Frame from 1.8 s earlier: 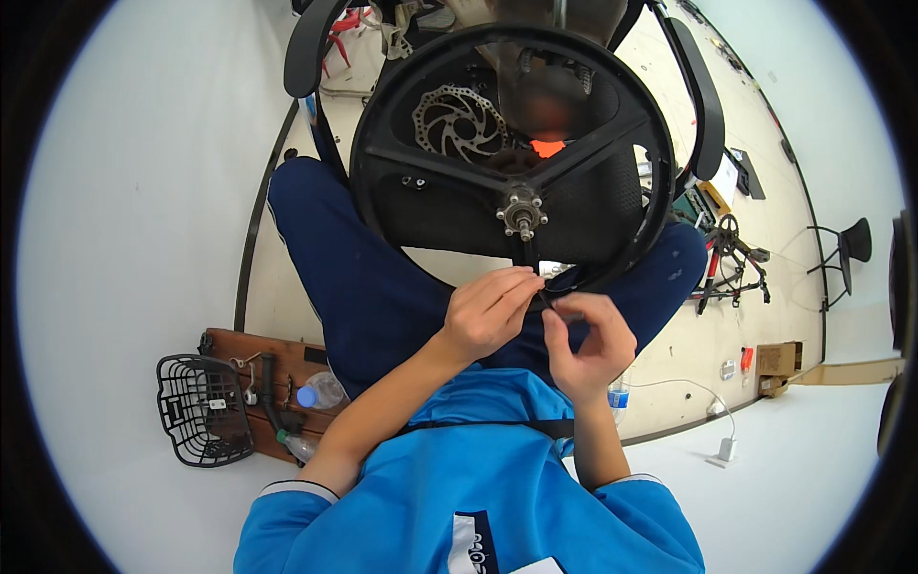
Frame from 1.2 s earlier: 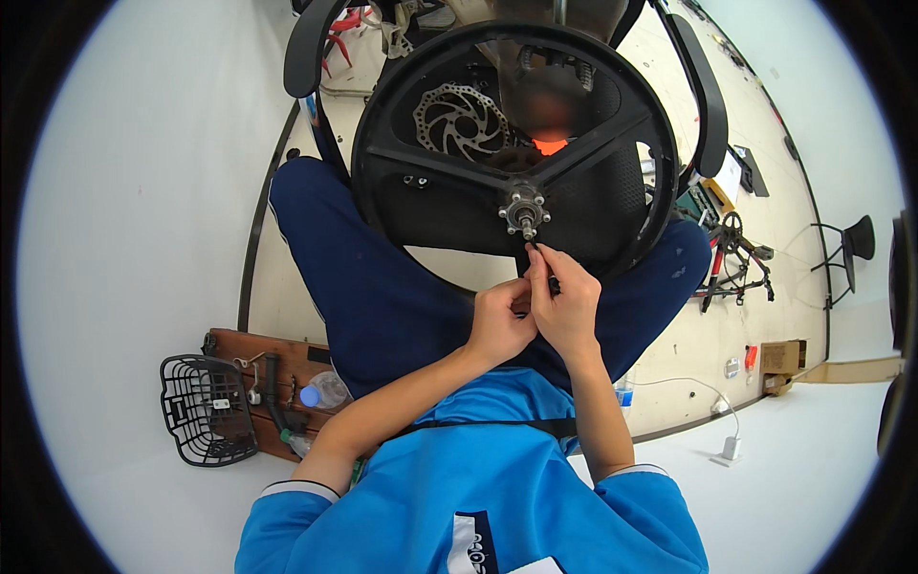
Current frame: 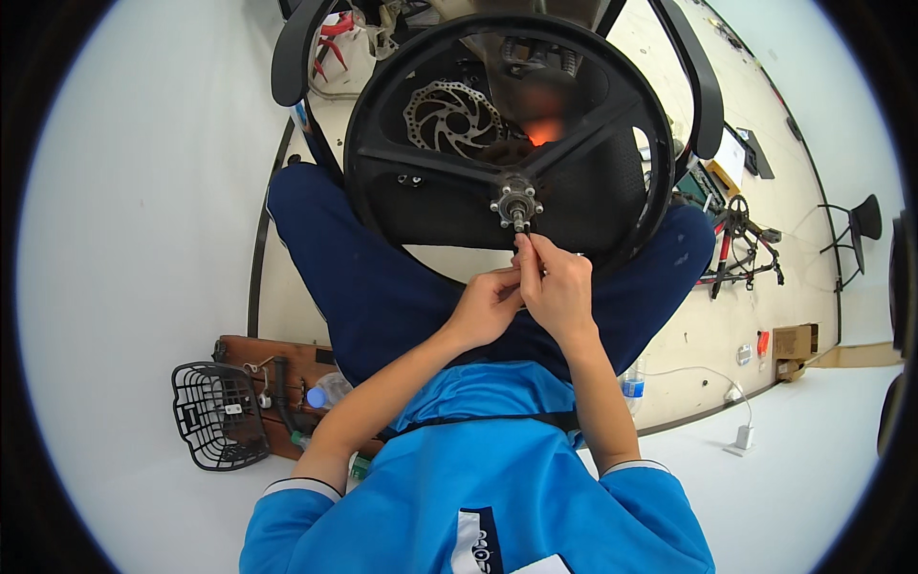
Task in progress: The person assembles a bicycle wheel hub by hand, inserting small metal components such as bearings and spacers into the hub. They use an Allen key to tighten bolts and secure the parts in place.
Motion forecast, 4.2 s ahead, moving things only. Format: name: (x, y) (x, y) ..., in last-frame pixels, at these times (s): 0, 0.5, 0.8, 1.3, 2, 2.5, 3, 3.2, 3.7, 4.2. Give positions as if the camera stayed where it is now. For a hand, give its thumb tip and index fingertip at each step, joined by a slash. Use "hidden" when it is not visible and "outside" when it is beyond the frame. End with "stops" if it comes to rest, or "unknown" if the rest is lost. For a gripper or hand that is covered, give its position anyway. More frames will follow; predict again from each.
black Allen key: (516, 253) (503, 264) (495, 257) (508, 251) (500, 236) (492, 233) (479, 227) (463, 221) (474, 245) (534, 236)
left hand: (527, 292)/(535, 288) (489, 282)/(493, 280) (475, 275)/(473, 276) (482, 263)/(470, 294) (477, 234)/(434, 259) (464, 235)/(452, 242) (443, 227)/(441, 232) (430, 221)/(429, 226) (443, 250)/(447, 253) (538, 282)/(540, 284)
right hand: (519, 242)/(522, 249) (515, 235)/(497, 246) (510, 233)/(487, 245) (504, 261)/(530, 229) (485, 241)/(523, 241) (499, 237)/(535, 210) (512, 245)/(529, 231) (522, 240)/(536, 230) (504, 247)/(491, 245) (532, 234)/(520, 237)

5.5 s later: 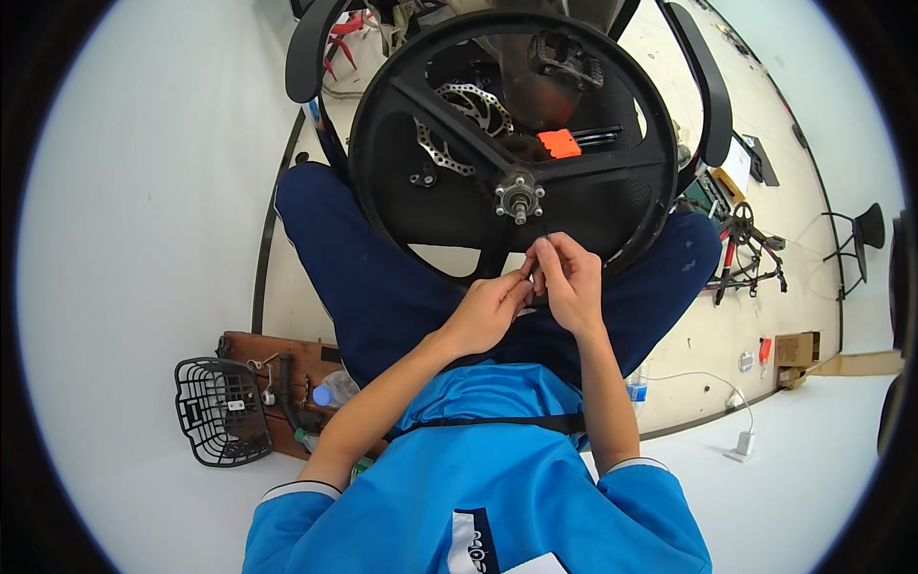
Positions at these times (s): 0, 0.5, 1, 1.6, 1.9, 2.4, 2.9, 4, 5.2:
black Allen key: (536, 261) (544, 230) (529, 238) (512, 248) (534, 234) (490, 252) (484, 252) (461, 219) (459, 187)
left hand: (528, 282)/(529, 297) (549, 282)/(559, 290) (554, 272)/(561, 288) (495, 267)/(492, 274) (523, 283)/(524, 300) (487, 269)/(503, 280) (477, 267)/(490, 293) (432, 211)/(422, 222) (432, 171)/(416, 188)
right hand: (540, 241)/(530, 258) (535, 233)/(540, 243) (537, 231)/(542, 243) (533, 231)/(514, 251) (532, 238)/(526, 262) (501, 221)/(497, 247) (495, 212)/(486, 244) (492, 198)/(450, 212) (489, 179)/(446, 179)

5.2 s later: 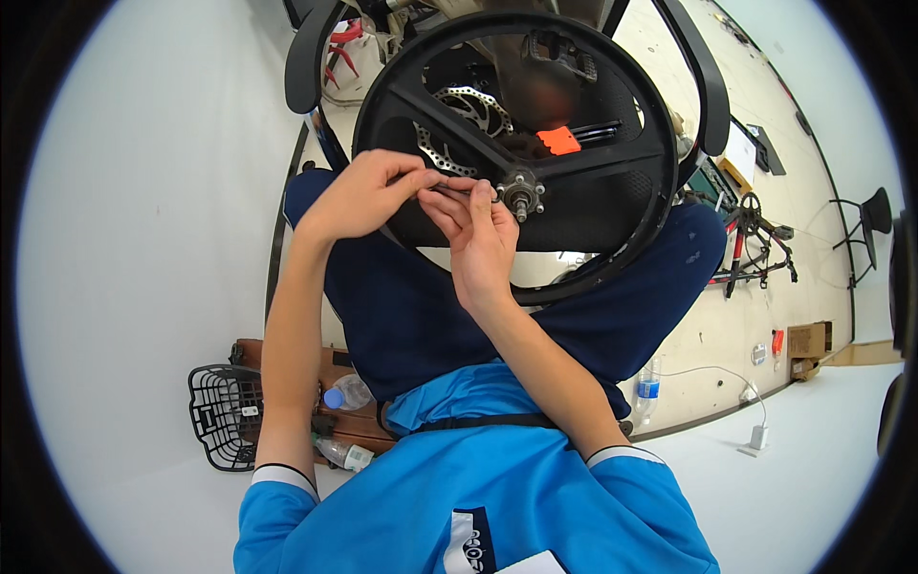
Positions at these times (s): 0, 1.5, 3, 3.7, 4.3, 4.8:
black Allen key: (459, 189) (492, 172) hidden hidden (523, 171) (521, 175)
left hand: (431, 175)/(417, 192) (490, 63)/(482, 95) (629, 159)/(584, 174) (623, 100)/(571, 123) (590, 74)/(541, 104) (585, 65)/(548, 100)
right hand: (487, 180)/(446, 182) (530, 251)/(537, 233) (504, 207)/(519, 177) stops

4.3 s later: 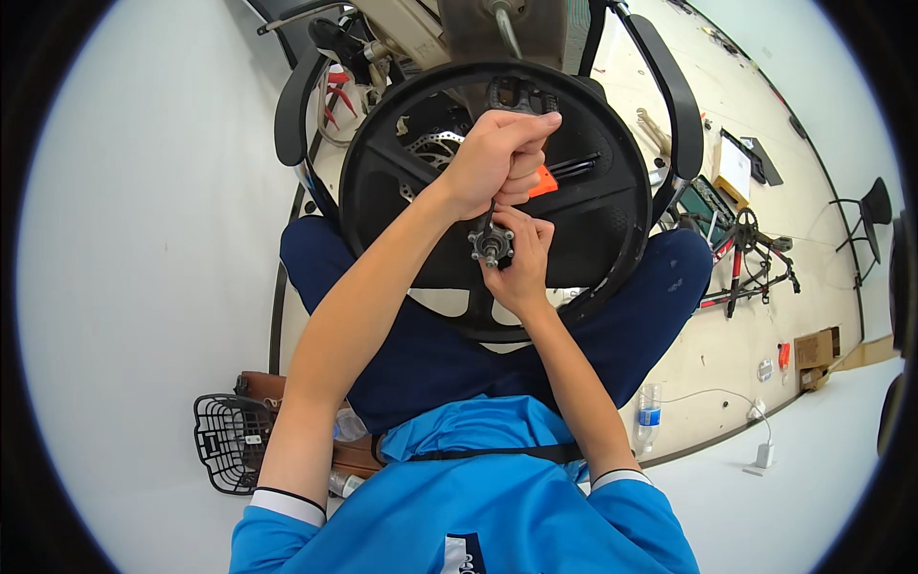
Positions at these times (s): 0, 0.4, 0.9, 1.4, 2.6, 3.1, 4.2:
black Allen key: (489, 215) (490, 218) (491, 223) hidden hidden hidden (513, 249)
left hand: (549, 112)/(503, 148) (546, 102)/(511, 143) (549, 109)/(525, 152) (610, 196)/(579, 211) (616, 179)/(567, 193) (622, 181)/(578, 206) (597, 306)/(560, 292)

